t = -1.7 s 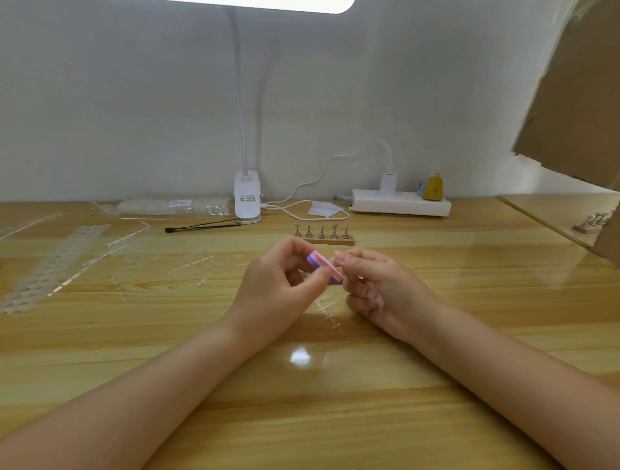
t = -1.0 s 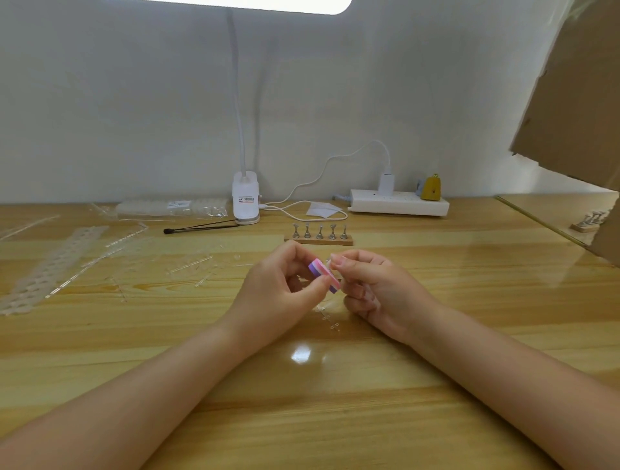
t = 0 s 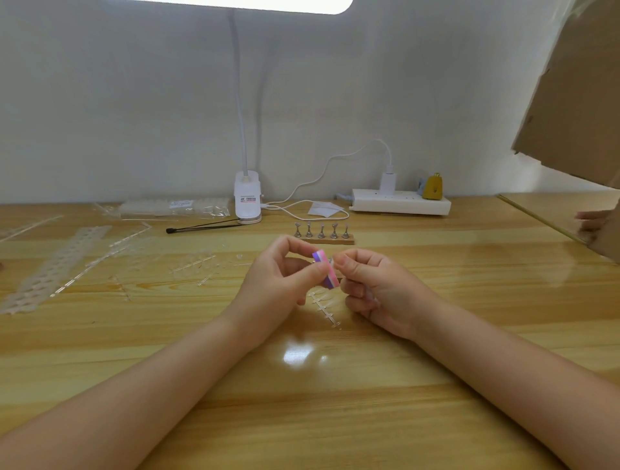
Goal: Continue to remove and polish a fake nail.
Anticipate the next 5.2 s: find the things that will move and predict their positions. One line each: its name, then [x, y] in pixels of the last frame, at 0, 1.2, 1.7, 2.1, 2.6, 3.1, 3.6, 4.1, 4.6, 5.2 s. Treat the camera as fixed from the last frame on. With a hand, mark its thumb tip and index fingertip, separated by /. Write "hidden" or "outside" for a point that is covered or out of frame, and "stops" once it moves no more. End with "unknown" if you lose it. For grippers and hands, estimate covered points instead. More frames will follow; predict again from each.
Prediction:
pink and purple nail buffer: [325, 269] [328, 271] [319, 258] [320, 258] [300, 248] [335, 275] [301, 244] [316, 259] [324, 264] [300, 251]
left hand: [327, 265]/[319, 255] [331, 265]/[315, 258] [322, 253]/[303, 251] [324, 249]/[305, 252] [303, 241]/[289, 242] [336, 270]/[318, 265] [304, 238]/[290, 237] [317, 254]/[309, 251] [322, 260]/[315, 252] [301, 244]/[297, 245]

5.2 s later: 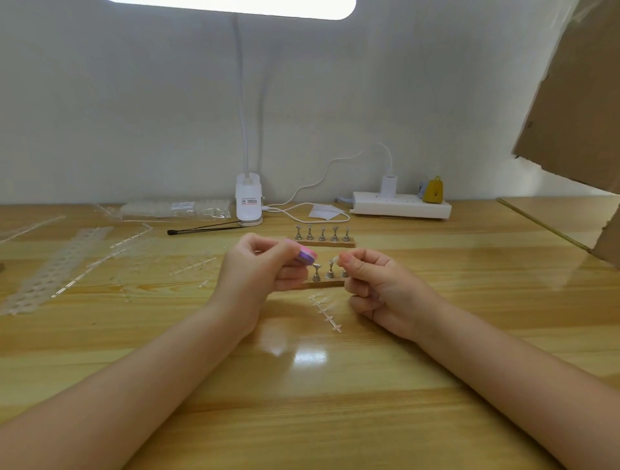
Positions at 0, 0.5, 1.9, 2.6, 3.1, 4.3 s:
pink and purple nail buffer: [301, 254] [327, 266] hidden hidden [260, 278] [323, 260]
clear fake nail: [335, 260] hidden [336, 266] [327, 270] [328, 268] hidden
left hand: [302, 246]/[298, 248] [324, 258]/[311, 257] [279, 247]/[263, 234] [340, 281]/[325, 271] [275, 233]/[241, 240] [317, 264]/[332, 243]
right hand: [338, 263]/[339, 264] [336, 265]/[338, 268] [336, 259]/[342, 277] [327, 265]/[329, 287] [329, 272]/[322, 275] [340, 262]/[334, 267]

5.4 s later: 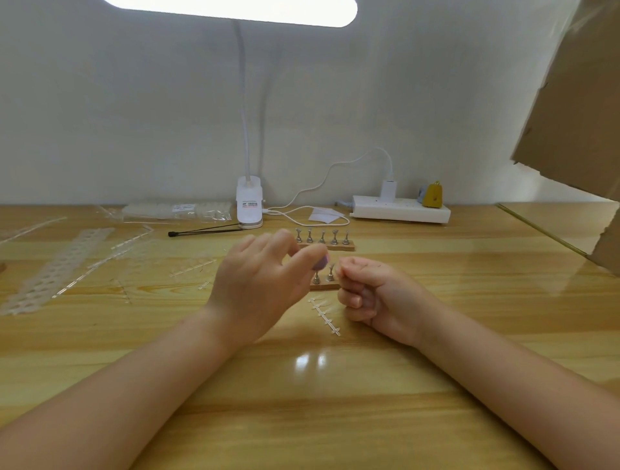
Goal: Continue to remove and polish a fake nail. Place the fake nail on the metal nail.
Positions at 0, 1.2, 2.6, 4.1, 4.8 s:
pink and purple nail buffer: [320, 260] [335, 274] hidden [265, 268] [265, 268]
wooden nail stand base: [322, 286] [322, 286] [322, 286] [322, 286] [296, 291]
left hand: [312, 256]/[325, 249] [331, 258]/[327, 261] [341, 281]/[343, 268] [271, 269]/[270, 259] [282, 274]/[281, 261]
right hand: [338, 268]/[338, 275] [335, 271]/[340, 278] [337, 262]/[336, 282] [307, 278]/[302, 282] [311, 273]/[310, 277]

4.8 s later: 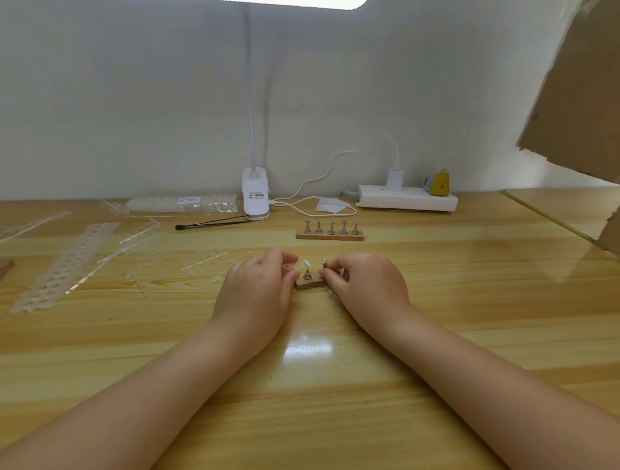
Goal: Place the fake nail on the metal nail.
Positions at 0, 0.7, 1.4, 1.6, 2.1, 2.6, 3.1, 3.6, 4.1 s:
metal nail holder peg: [325, 267] [313, 272] [311, 274] [312, 274] [314, 274] [311, 274] [308, 273] hidden hidden
left hand: [295, 265]/[294, 252] [307, 272]/[310, 252] [311, 276]/[313, 253] [313, 275]/[311, 255] [316, 276]/[319, 248] [310, 272]/[308, 285] [307, 282]/[307, 296] [316, 278]/[312, 282] [319, 275]/[313, 264]
right hand: [324, 263]/[322, 267] [314, 272]/[314, 273] [312, 276]/[309, 277] [312, 275]/[309, 276] [316, 275]/[313, 278] [316, 270]/[314, 271] [322, 280]/[318, 284] [321, 275]/[315, 275] [320, 277]/[313, 275]

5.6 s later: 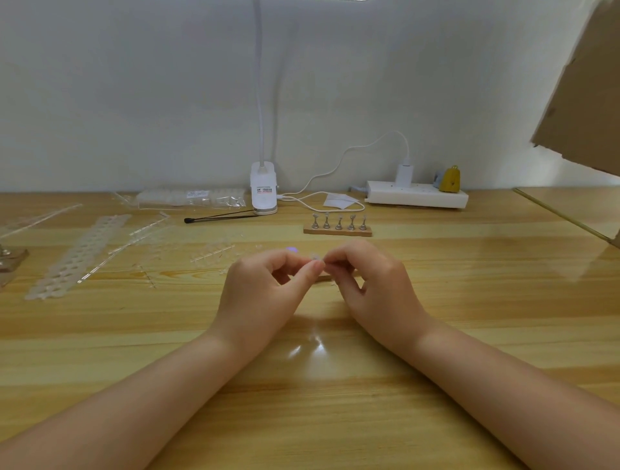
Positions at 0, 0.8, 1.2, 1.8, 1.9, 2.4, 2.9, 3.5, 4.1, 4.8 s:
clear fake nail: [318, 259] [338, 241] [332, 256] stops
metal nail holder peg: hidden [340, 247] [332, 264] stops
clear plastic nail sprue: hidden [349, 299] [348, 295] [346, 288] [343, 278] [323, 275] [331, 278] [329, 278] [327, 277] [311, 290]
left hand: [321, 266]/[322, 270] [313, 249]/[314, 268] [305, 249]/[315, 263] [301, 253]/[311, 266] [301, 253]/[310, 262] [332, 298]/[326, 260] [327, 275]/[330, 268] [335, 281]/[326, 288] [330, 277]/[320, 279] [312, 269]/[312, 267]
right hand: [330, 264]/[326, 263] [338, 252]/[337, 252] [327, 261]/[330, 270] [353, 281]/[366, 295] [352, 275]/[362, 292] [329, 272]/[324, 284] [326, 280]/[322, 289] [320, 291]/[318, 300] [324, 279]/[321, 293] [309, 290]/[309, 297]

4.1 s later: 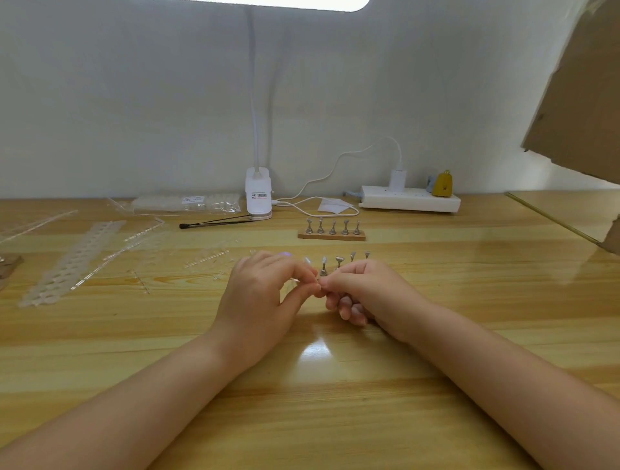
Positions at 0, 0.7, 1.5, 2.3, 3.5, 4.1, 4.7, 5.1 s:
pink and purple nail buffer: [285, 255] hidden hidden [271, 269] [298, 264] [304, 266] [309, 269] [304, 260]
clear plastic nail sprue: [319, 282] [304, 295] [311, 296] stops
clear fake nail: hidden [306, 268] [311, 276] [313, 266] [321, 267] [323, 266] stops
left hand: [322, 282]/[313, 284] [305, 274]/[304, 271] [308, 278]/[318, 256] [270, 266]/[270, 238] [297, 273]/[307, 251] [302, 271]/[318, 249] [306, 275]/[319, 253] [292, 265]/[315, 241]
right hand: [317, 284]/[314, 297] [302, 295]/[302, 302] [310, 279]/[313, 281] [316, 273]/[314, 272] [322, 270]/[323, 269] [325, 271]/[326, 269] [325, 266]/[325, 264] [330, 270]/[327, 269]

